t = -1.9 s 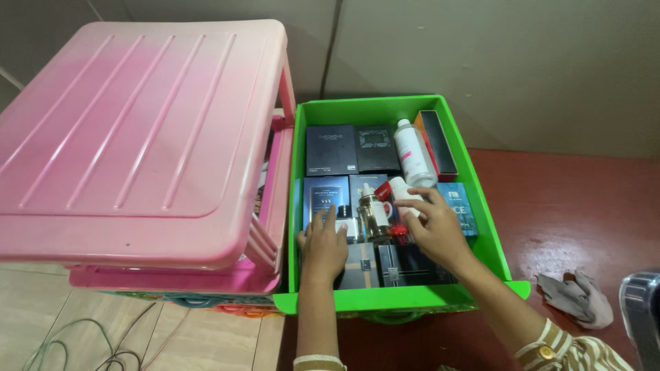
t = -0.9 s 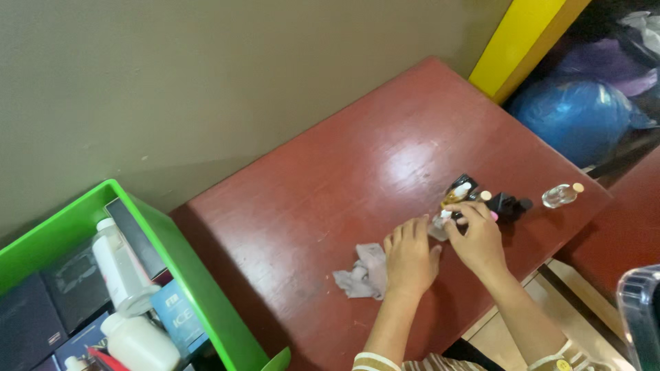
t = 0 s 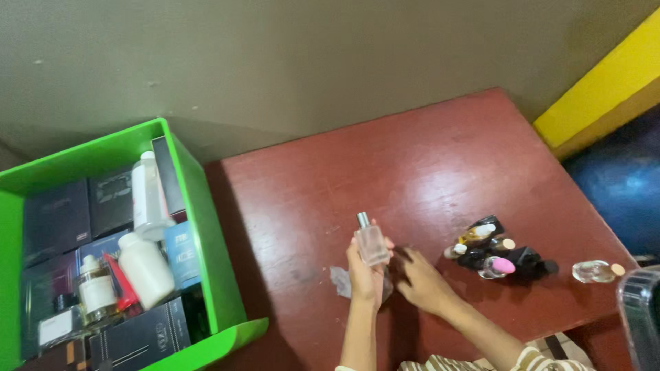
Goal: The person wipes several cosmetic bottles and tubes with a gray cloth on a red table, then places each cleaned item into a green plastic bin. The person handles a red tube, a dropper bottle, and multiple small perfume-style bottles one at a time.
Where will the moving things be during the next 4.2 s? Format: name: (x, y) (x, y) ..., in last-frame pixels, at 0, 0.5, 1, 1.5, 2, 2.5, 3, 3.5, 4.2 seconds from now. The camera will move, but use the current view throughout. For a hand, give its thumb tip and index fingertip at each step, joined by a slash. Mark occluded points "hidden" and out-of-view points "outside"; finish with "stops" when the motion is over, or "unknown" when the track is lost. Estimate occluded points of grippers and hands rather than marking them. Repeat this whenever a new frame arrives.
gray cloth: (345, 281) (350, 246) (306, 277) (352, 250) (384, 281) (370, 262) (368, 266) (373, 290) (377, 299)
clear glass perfume bottle with silver cap: (371, 243) (337, 258) (328, 253) (344, 273) (367, 269) (368, 284) (354, 270) (360, 266) (361, 272)
left hand: (354, 241)/(377, 226) (321, 250)/(342, 245) (314, 255)/(335, 246) (328, 261)/(347, 255) (351, 267)/(367, 255) (345, 273)/(365, 261) (340, 266)/(361, 260) (347, 268)/(365, 261) (350, 271)/(366, 270)
right hand: (400, 278)/(397, 253) (373, 271)/(366, 245) (319, 287)/(326, 267) (351, 268)/(355, 256) (382, 256)/(386, 249) (362, 268)/(364, 245) (360, 273)/(361, 252) (369, 282)/(371, 261) (373, 286)/(378, 266)

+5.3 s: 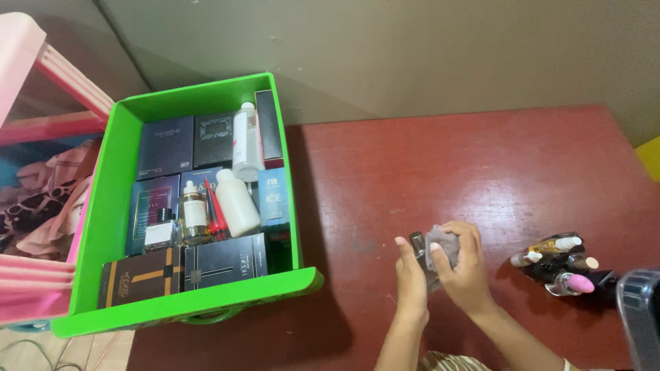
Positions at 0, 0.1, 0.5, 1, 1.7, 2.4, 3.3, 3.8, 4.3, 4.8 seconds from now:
gray cloth: (442, 247) (436, 266) (438, 263) (440, 249) (438, 258) (436, 267) stops
clear glass perfume bottle with silver cap: (424, 260) (418, 256) (421, 255) (426, 259) (427, 258) (294, 251) (147, 230) (153, 230) (140, 240) (140, 240)
left hand: (398, 242)/(431, 250) (392, 242)/(427, 250) (407, 241)/(423, 247) (412, 246)/(426, 245) (408, 238)/(427, 235) (296, 235)/(292, 202) (167, 245)/(150, 217) (173, 236)/(174, 236) (266, 208)/(257, 193) (448, 233)/(443, 214)
right hand: (435, 252)/(445, 235) (429, 262)/(438, 244) (431, 257)/(434, 241) (431, 251)/(435, 236) (436, 264)/(435, 245) (332, 240)/(325, 228) (213, 236)/(209, 222) (217, 235)/(215, 223) (283, 206)/(280, 194) (464, 199)/(462, 189)

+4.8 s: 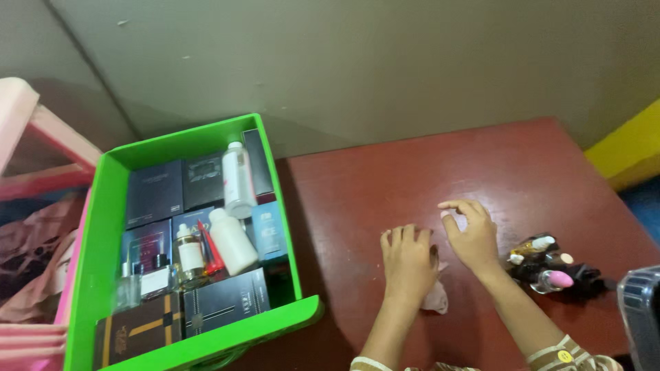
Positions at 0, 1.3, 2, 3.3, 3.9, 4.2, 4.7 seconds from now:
gray cloth: (436, 294) (436, 294) (414, 253) (413, 256) (421, 258) (428, 242) (419, 266)
yellow spray bottle with white cap: (532, 246) (443, 237) (407, 273) (395, 254) (403, 241) (415, 257) (404, 245)
left hand: (435, 249)/(428, 231) (421, 220)/(438, 226) (390, 250)/(408, 254) (375, 242)/(396, 238) (389, 235)/(402, 235) (398, 243)/(413, 240) (391, 244)/(402, 240)
right hand: (446, 215)/(443, 206) (445, 261)/(443, 239) (405, 267)/(407, 244) (403, 256)/(408, 239) (408, 256)/(415, 240) (418, 248)/(427, 230) (411, 265)/(415, 245)

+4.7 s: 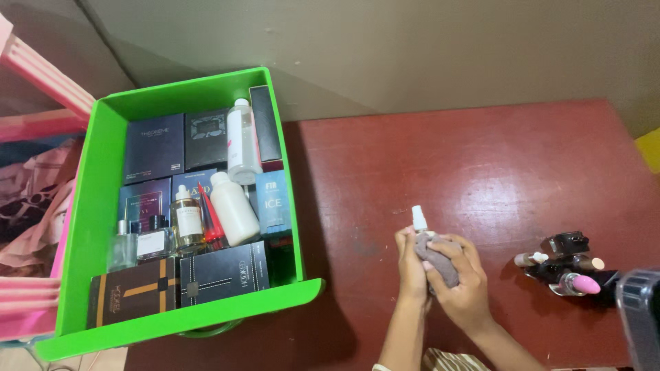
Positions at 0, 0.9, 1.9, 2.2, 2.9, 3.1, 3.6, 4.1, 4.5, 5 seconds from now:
gray cloth: (437, 260) (442, 268) (471, 241) (452, 268) (472, 244) (456, 267) (439, 270) (423, 274) stops
yellow spray bottle with white cap: (424, 236) (425, 238) (450, 253) (428, 246) (455, 262) (435, 242) (430, 256) (362, 254) (212, 245) (157, 202)
left hand: (407, 231)/(419, 228) (406, 231)/(419, 227) (427, 235)/(445, 232) (405, 233)/(423, 232) (433, 240)/(448, 235) (414, 233)/(430, 231) (405, 236)/(425, 234) (355, 241)/(366, 220) (229, 245)/(214, 212) (172, 204)/(159, 179)
right hand: (429, 258)/(436, 237) (433, 267)/(440, 249) (464, 232)/(466, 222) (446, 267)/(452, 249) (460, 247)/(468, 231) (446, 266)/(454, 249) (433, 269)/(442, 243) (392, 225)/(379, 219) (250, 251)/(252, 228) (202, 222)/(200, 198)

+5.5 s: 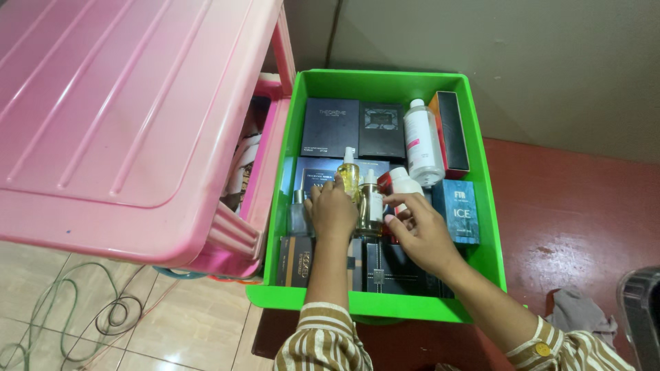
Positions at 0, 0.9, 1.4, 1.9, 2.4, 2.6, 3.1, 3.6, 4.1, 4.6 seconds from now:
gray cloth: (581, 314) (581, 314) (581, 314) (581, 314) (581, 314) (581, 314) (583, 313) outside outside outside
black square perfume bottle with red lettering: outside outside outside outside outside outside (601, 263) (592, 279) (589, 301) (601, 311)
left hand: (348, 197)/(337, 173) (602, 244)/(599, 211) outside outside outside (644, 254)/(656, 268) (538, 247)/(563, 261) (551, 278)/(556, 274) (537, 282)/(561, 286) (552, 291)/(554, 289)
right hand: (388, 220)/(386, 203) (603, 237)/(605, 224) outside (649, 319)/(657, 304) outside outside (550, 317)/(546, 287) (589, 316)/(600, 295) (583, 306)/(595, 298) (593, 312)/(608, 303)

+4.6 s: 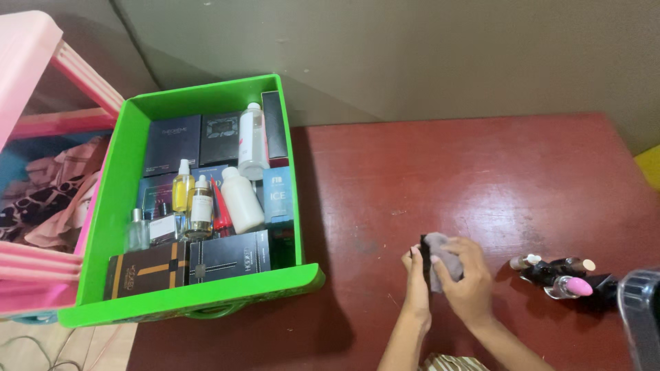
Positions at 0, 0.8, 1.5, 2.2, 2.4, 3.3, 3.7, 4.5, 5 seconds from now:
gray cloth: (443, 259) (435, 267) (445, 260) (451, 248) (433, 263) (439, 259) (440, 260) (435, 270) (443, 267)
left hand: (410, 250)/(422, 248) (421, 252)/(426, 250) (404, 253)/(433, 258) (403, 254)/(431, 258) (400, 255)/(426, 255) (403, 252)/(423, 247) (418, 251)/(425, 247) (411, 252)/(413, 245) (405, 257)/(421, 250)
right hand: (433, 260)/(443, 248) (435, 271)/(441, 256) (440, 264)/(447, 252) (439, 262)/(443, 243) (434, 268)/(437, 248) (435, 267)/(441, 251) (438, 269)/(442, 254) (439, 275)/(433, 256) (441, 269)/(440, 252)

